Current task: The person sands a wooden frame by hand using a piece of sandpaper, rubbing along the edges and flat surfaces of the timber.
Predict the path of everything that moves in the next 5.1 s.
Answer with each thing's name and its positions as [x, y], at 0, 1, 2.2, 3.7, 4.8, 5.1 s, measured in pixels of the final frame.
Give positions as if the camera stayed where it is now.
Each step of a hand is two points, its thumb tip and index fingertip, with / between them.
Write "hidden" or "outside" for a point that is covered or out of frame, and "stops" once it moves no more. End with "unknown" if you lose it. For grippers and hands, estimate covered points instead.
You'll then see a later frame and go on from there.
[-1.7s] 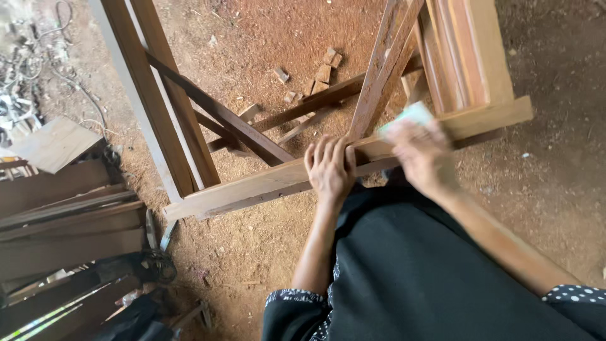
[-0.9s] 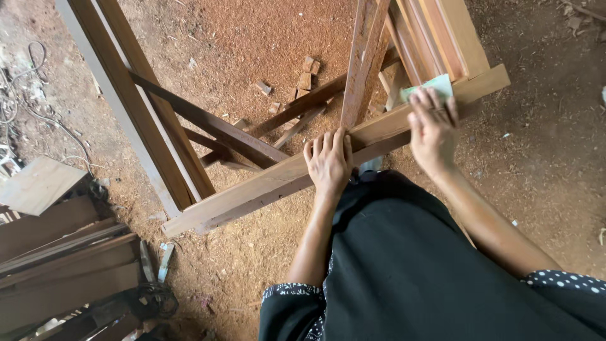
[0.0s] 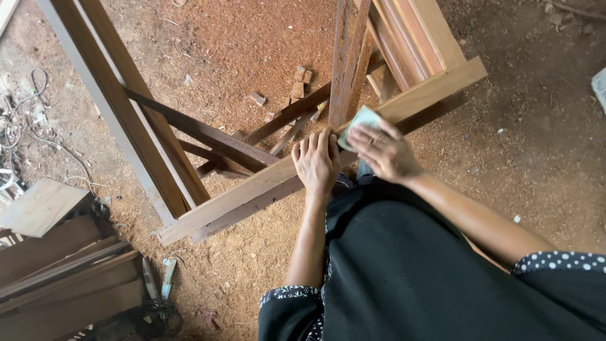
pale green sandpaper: [361, 127] [416, 86] [421, 78] [373, 112] [433, 84] [448, 78]
left hand: [332, 135]/[327, 126] [333, 135]/[329, 127] [334, 132]/[330, 127] [337, 132]/[329, 121] [365, 162]/[361, 128] [378, 159]/[373, 124]
right hand: [358, 153]/[351, 140] [400, 112]/[397, 94] [406, 103]/[402, 85] [371, 135]/[365, 118] [408, 113]/[406, 96] [428, 107]/[425, 92]

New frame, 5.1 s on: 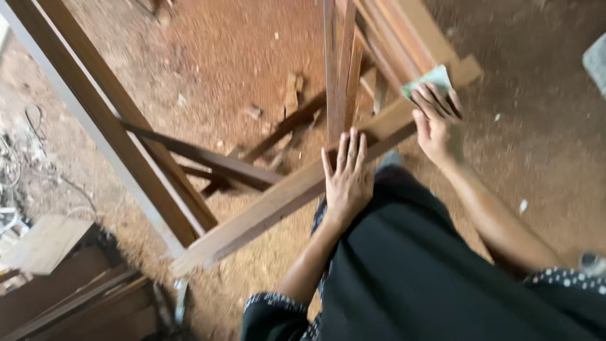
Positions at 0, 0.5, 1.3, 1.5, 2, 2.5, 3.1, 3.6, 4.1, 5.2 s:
pale green sandpaper: [427, 83] [420, 94] [441, 79] [466, 69] [438, 83] [410, 100] [437, 76] [450, 68] [439, 78] [432, 82]
left hand: [369, 169]/[360, 135] [386, 163]/[369, 131] [390, 149]/[370, 122] [385, 150]/[369, 122] [383, 151]/[372, 122] [386, 155]/[368, 121] [380, 154]/[361, 122] [383, 151]/[364, 119] [387, 156]/[369, 121] [380, 157]/[364, 125]
right hand: [412, 113]/[407, 99] [413, 117]/[410, 115] [432, 104]/[431, 91] [445, 91]/[445, 75] [431, 97]/[430, 96] [402, 115]/[399, 108] [425, 91]/[423, 90] [438, 83]/[436, 75] [430, 90]/[430, 90] [414, 103]/[414, 99]

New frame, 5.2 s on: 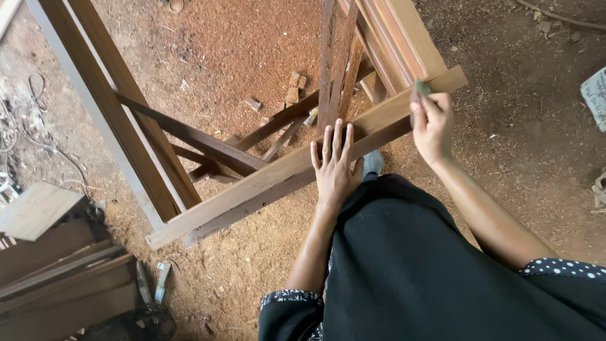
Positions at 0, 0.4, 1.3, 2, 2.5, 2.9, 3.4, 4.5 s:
pale green sandpaper: [421, 90] [404, 99] [422, 87] [377, 111] [378, 111] [411, 98] [430, 92] [392, 100]
right hand: [402, 110]/[402, 106] [397, 112]/[396, 108] [415, 100]/[414, 85] [369, 128]/[368, 112] [378, 127]/[377, 119] [403, 110]/[403, 115] [420, 102]/[420, 110] [388, 120]/[386, 107]

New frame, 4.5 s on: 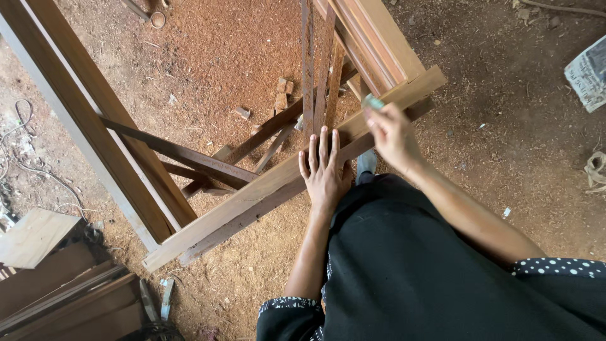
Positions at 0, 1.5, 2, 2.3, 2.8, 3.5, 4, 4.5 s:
pale green sandpaper: [373, 103] [344, 113] [315, 123] [312, 122] [338, 116] [321, 116] [276, 148] [302, 136]
left hand: [347, 163]/[334, 132] [274, 186]/[251, 168] [275, 184]/[253, 160] [276, 189]/[262, 164] [277, 189]/[265, 165] [284, 189]/[259, 161] stops
right hand: [370, 123]/[368, 111] [339, 128]/[334, 118] [312, 134]/[310, 129] [308, 139]/[304, 135] [325, 129]/[323, 122] [311, 136]/[307, 131] [273, 167]/[267, 160] [304, 154]/[297, 148]

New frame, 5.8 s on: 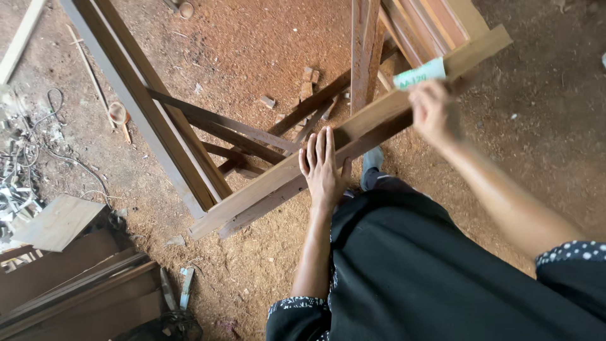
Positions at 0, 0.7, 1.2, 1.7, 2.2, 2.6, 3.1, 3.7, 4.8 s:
pale green sandpaper: [419, 75] [398, 85] [358, 107] [380, 103] [389, 97] [385, 107] [367, 120] [365, 121] [407, 95]
right hand: [410, 91]/[409, 97] [385, 108]/[381, 103] [359, 127]/[354, 124] [372, 132]/[369, 119] [369, 131]/[365, 122] [374, 133]/[371, 124] [361, 140]/[359, 131] [363, 142]/[360, 132] [402, 111]/[399, 99]

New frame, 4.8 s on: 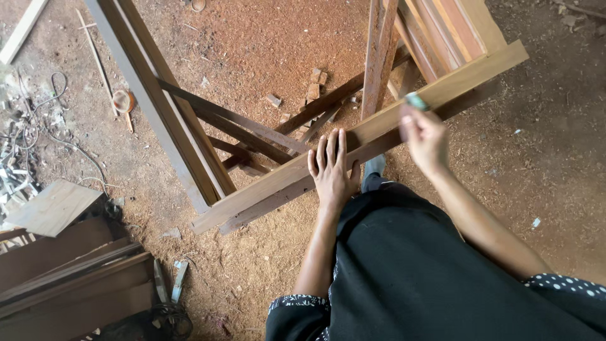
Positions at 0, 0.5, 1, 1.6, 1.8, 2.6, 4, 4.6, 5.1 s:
pale green sandpaper: [414, 103] [403, 107] [432, 97] [424, 99] [367, 127] [381, 126] [383, 113] [389, 108] [390, 107]
right hand: [408, 119]/[405, 107] [399, 122]/[397, 115] [424, 107]/[421, 98] [413, 111]/[407, 110] [367, 143]/[365, 132] [372, 148]/[370, 142] [379, 130]/[370, 131] [381, 126]/[374, 125] [381, 131]/[377, 130]

